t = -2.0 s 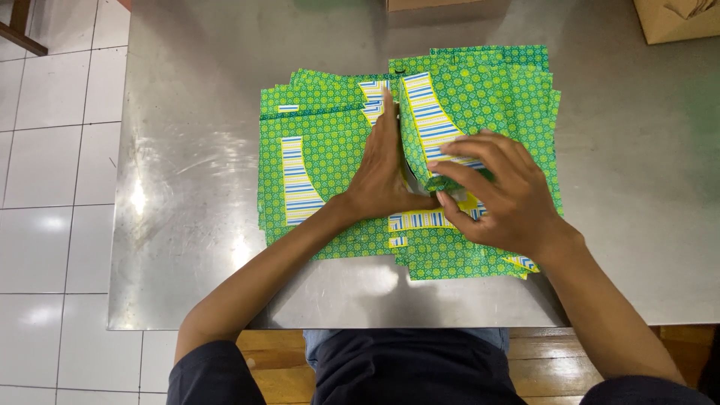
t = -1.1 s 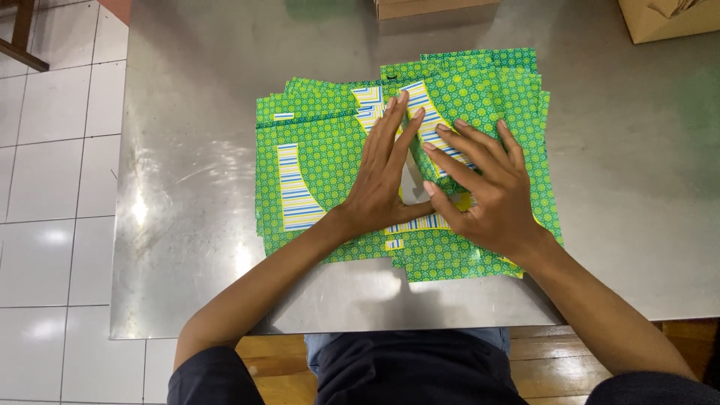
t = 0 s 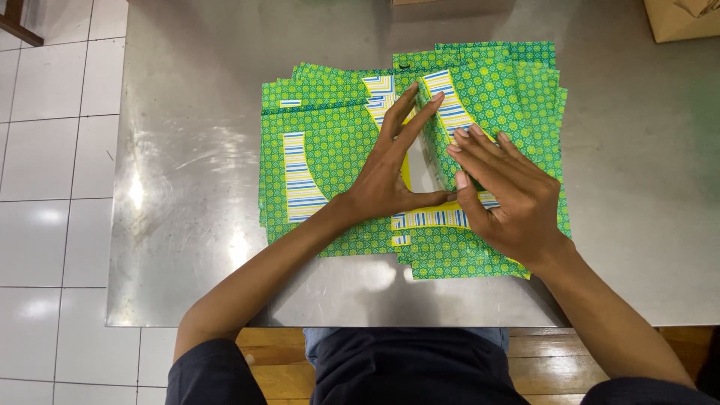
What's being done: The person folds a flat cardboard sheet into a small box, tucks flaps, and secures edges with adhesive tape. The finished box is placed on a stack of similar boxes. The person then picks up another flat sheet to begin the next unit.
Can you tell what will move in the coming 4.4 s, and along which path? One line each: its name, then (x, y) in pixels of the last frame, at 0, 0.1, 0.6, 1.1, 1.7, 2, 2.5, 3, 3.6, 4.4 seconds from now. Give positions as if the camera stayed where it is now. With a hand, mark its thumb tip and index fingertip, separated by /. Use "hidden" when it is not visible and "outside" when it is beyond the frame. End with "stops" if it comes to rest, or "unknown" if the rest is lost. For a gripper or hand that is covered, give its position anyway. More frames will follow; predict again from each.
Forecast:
green patterned folded box: (464, 130) (464, 130) (465, 126) (465, 125) (465, 124) (466, 125) (461, 126) (470, 124) (471, 85) outside
left hand: (456, 196)/(438, 101) (457, 197)/(438, 100) (459, 200)/(435, 97) (453, 193)/(411, 87) (447, 187)/(433, 145) (450, 190)/(412, 98) (458, 191)/(439, 116) (455, 202)/(413, 113) (433, 146)/(407, 80) outside
right hand: (461, 171)/(452, 148) (462, 171)/(455, 147) (431, 197)/(446, 141) (439, 180)/(449, 144) (440, 178)/(447, 143) (439, 178)/(444, 143) (433, 178)/(446, 131) (464, 177)/(464, 114) (492, 134)/(496, 102) outside

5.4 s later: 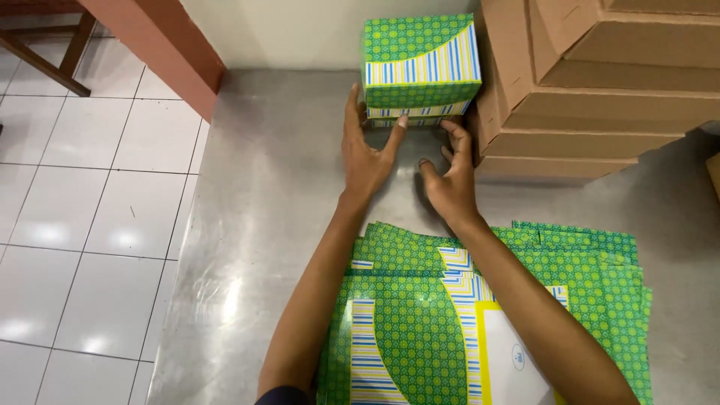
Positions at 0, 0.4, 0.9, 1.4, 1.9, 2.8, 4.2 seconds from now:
left hand: (409, 119)/(353, 82) (401, 121)/(367, 84) (399, 119)/(361, 85) (391, 121)/(369, 91) (399, 135)/(368, 93) (402, 218)/(390, 200) (554, 353)/(514, 278)
right hand: (423, 164)/(442, 124) (426, 167)/(449, 122) (415, 173)/(438, 124) (422, 173)/(430, 140) (408, 198)/(409, 160) outside (584, 323)/(593, 280)

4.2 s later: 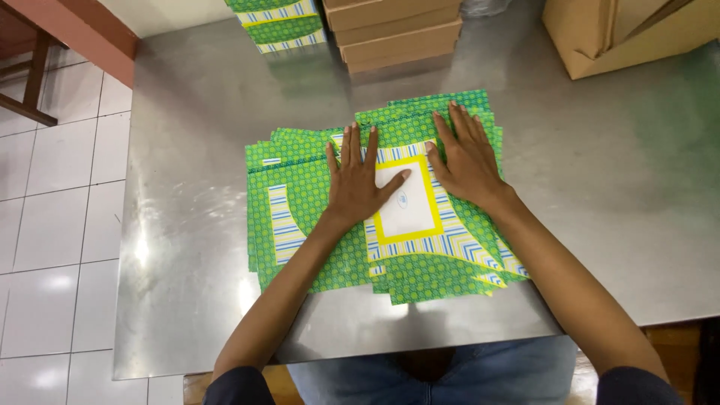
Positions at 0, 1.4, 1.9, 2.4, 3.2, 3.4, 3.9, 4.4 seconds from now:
flat green patterned cardboard sheet with white back: (379, 207) (377, 205) (386, 172) (483, 200) (387, 172) (379, 167) (376, 184) (398, 191)
left hand: (409, 173)/(375, 130) (370, 159)/(358, 139) (377, 167)/(338, 139) (398, 200)/(426, 155) (335, 171)/(351, 165) (325, 167)/(333, 165) (265, 164)/(259, 179) (356, 167)/(349, 135)
right hand: (428, 146)/(434, 114) (445, 157)/(442, 135) (491, 125)/(498, 116) (534, 144)/(521, 128) (478, 124)/(471, 105) (478, 129)/(461, 125) (473, 129)/(476, 115) (466, 141)/(473, 115)

